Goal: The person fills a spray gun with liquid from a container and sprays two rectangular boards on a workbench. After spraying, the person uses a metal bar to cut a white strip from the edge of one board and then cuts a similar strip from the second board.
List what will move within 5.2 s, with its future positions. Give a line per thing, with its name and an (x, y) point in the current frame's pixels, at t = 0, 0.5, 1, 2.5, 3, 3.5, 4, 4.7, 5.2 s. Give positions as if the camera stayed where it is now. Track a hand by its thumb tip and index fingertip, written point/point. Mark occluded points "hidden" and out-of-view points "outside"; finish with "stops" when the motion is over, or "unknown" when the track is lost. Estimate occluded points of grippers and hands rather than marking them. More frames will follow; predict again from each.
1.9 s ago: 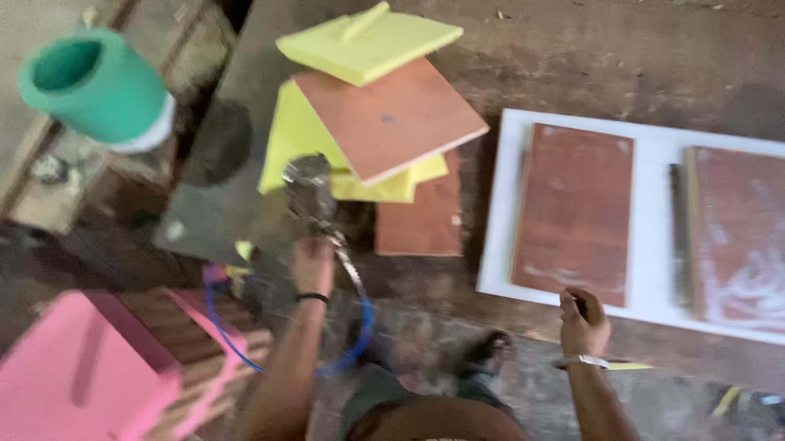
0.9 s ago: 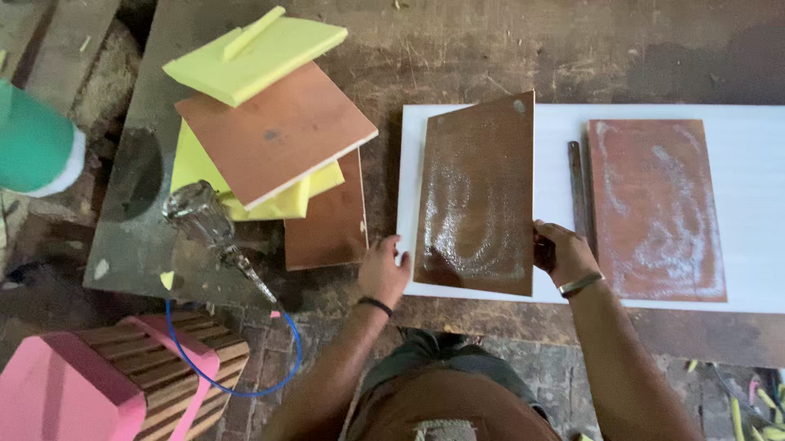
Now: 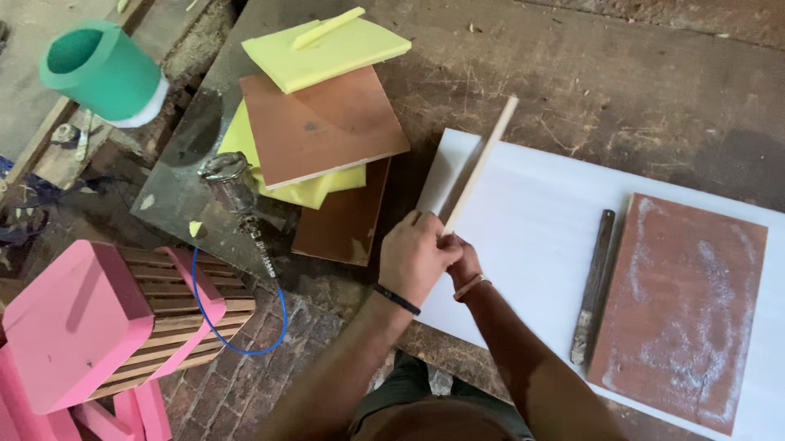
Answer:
rectangular brown plywood board: (476, 174) (472, 206) (470, 232) stops
left hand: (453, 237)/(436, 233) (414, 221)/(404, 219) (416, 240)/(414, 237) (412, 240)/(411, 237) (414, 244)/(413, 241) (430, 217)/(428, 187) (428, 220)/(432, 205) (432, 222)/(430, 216) (437, 184)/(440, 149)
right hand: (449, 230)/(436, 237) (525, 237)/(529, 233) (524, 245)/(534, 242) (519, 244)/(526, 240) (523, 245)/(530, 242) (523, 245)/(530, 243) (520, 242)/(529, 239) (519, 240)/(526, 235) (515, 240)/(522, 237)

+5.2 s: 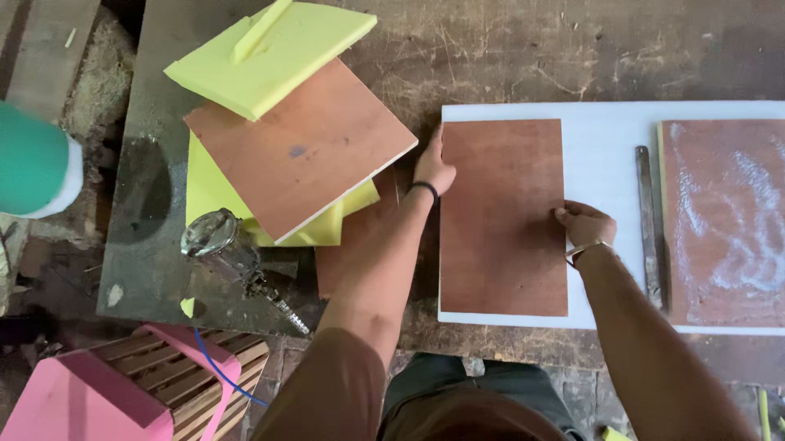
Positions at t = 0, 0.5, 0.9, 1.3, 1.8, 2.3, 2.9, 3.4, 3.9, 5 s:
long flat metal blade: (648, 227) (648, 227) (648, 227) (642, 218) (594, 177) (566, 121) (567, 164) (568, 292) (573, 378) (558, 122)
left hand: (445, 168)/(436, 127) (452, 272)/(431, 236) (471, 278)/(464, 237) (543, 273)/(540, 182) (540, 266)/(538, 184) (541, 272)/(534, 185) (543, 268)/(537, 183) (544, 265)/(540, 178) (542, 264)/(540, 176) (537, 271)/(531, 187)
right hand: (558, 210)/(561, 205) (557, 214)/(563, 207) (600, 249)/(614, 236) (621, 288)/(650, 275) (587, 227)/(600, 212) (553, 181)/(566, 154) (551, 222)/(560, 194) (557, 364)/(568, 335) outside/(587, 421) (545, 190)/(553, 155)

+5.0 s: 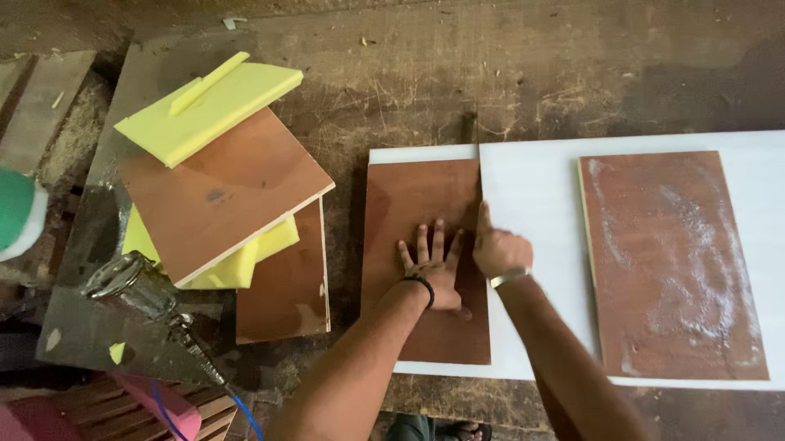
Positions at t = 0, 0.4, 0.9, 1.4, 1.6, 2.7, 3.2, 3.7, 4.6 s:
rectangular brown plywood board: (426, 260) (426, 260) (426, 260) (408, 265) (411, 272) (477, 322) (436, 370) (438, 391) (432, 397)
long flat metal blade: (477, 172) (487, 297) (493, 425) (573, 418) (650, 388) (641, 285) (591, 292) (544, 314) (527, 349)
wide white foam strip: hidden hidden hidden hidden hidden (454, 192) (524, 297) (540, 355) (534, 343)
narrow white foam strip: hidden hidden hidden hidden hidden (454, 403) outside (320, 398) (307, 393)
left hand: (465, 320)/(457, 233) (467, 316)/(459, 230) (466, 312)/(456, 225) (388, 258)/(340, 237) (384, 254)/(345, 246) (455, 310)/(427, 299) (425, 341)/(410, 310) (502, 412)/(483, 347) (516, 420)/(483, 336)
right hand: (479, 237)/(486, 203) (492, 353)/(496, 313) outside outside outside (660, 367)/(665, 362) (616, 374)/(606, 371) (570, 394)/(575, 373) (541, 409)/(539, 372)

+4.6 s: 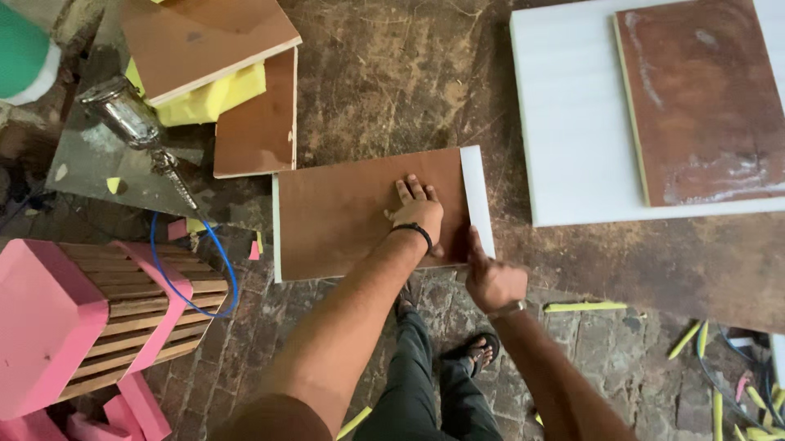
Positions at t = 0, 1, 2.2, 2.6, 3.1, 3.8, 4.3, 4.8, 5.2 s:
long flat metal blade: (467, 202) (486, 272) (484, 322) (580, 351) (540, 352) (533, 328) (494, 273) (482, 314) (670, 318)
wide white foam strip: (477, 200) (477, 200) (477, 200) (466, 190) (468, 184) (477, 190) (501, 103) (530, 238) outside
left hand: (441, 254)/(428, 184) (440, 254)/(429, 181) (457, 247)/(434, 182) (480, 251)/(482, 239) (445, 244)/(487, 213) (475, 236)/(497, 220) (544, 81)/(523, 72) (508, 260)/(506, 240) (402, 223)/(388, 171)
right hand: (471, 257)/(475, 223) (492, 355)/(506, 325) (504, 422)/(508, 395) outside/(584, 427) (548, 434)/(551, 420) (541, 409)/(544, 404) (519, 348)/(522, 338) (477, 331)/(475, 330) (576, 365)/(578, 362)

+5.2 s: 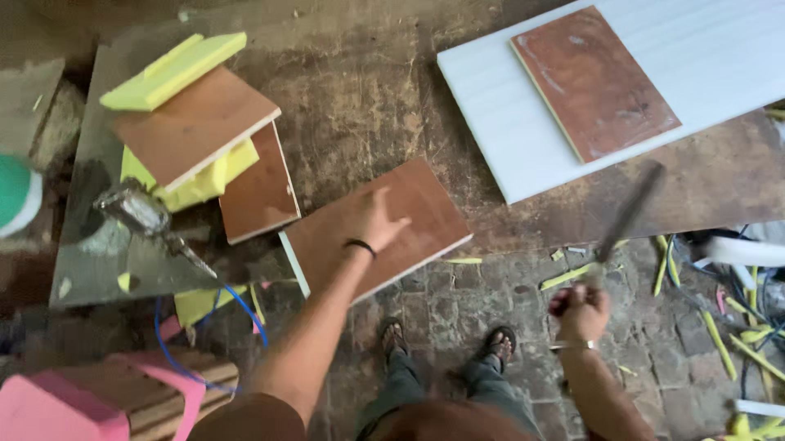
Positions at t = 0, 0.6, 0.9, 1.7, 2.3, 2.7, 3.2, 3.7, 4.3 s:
rectangular brown plywood board: (378, 229) (403, 237) (419, 230) (400, 215) (392, 216) stops
long flat metal blade: (626, 223) (411, 143) (487, 183) (459, 149) (457, 161) (458, 165) (489, 235) (480, 205) (445, 147)
narrow white foam strip: (294, 263) (436, 323) (518, 232) (480, 201) (467, 188) stops
left hand: (411, 219)/(387, 182) (387, 285)/(375, 273) (440, 272)/(444, 256) (437, 231)/(420, 196) (467, 230)/(448, 181) (459, 230)/(449, 179) (470, 227)/(448, 175) (462, 231)/(445, 179) (465, 231)/(442, 181)
right hand: (579, 286)/(579, 284) (449, 203)/(450, 199) (501, 248)/(507, 239) (487, 203)/(489, 204) (476, 208)/(474, 185) (474, 204)/(470, 184) (510, 291)/(509, 264) (508, 271)/(511, 242) (459, 190)/(456, 169)

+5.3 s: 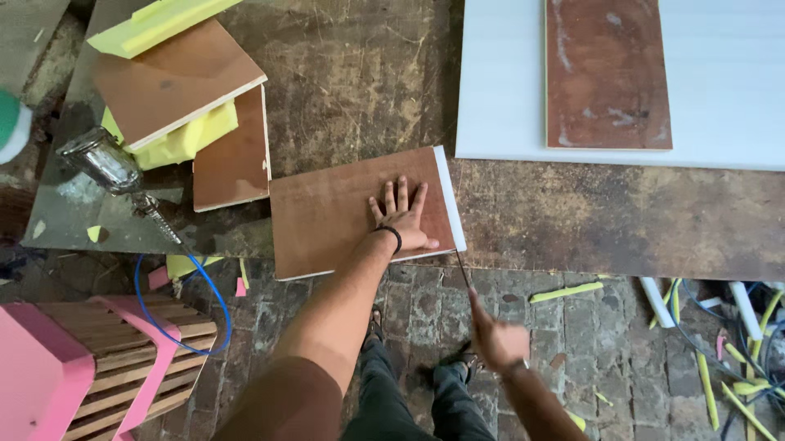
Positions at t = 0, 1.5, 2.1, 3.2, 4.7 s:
rectangular brown plywood board: (361, 212) (361, 212) (343, 213) outside outside
long flat metal blade: (460, 260) (646, 252) (758, 290) outside outside
narrow white foam strip: (450, 198) (762, 190) hidden hidden hidden
left hand: (436, 244)/(422, 183) (428, 262)/(420, 196) (307, 241)/(270, 228) (452, 380)/(472, 379) outside
right hand: (477, 319)/(476, 287) (582, 297)/(578, 293) (688, 276)/(685, 278) outside outside

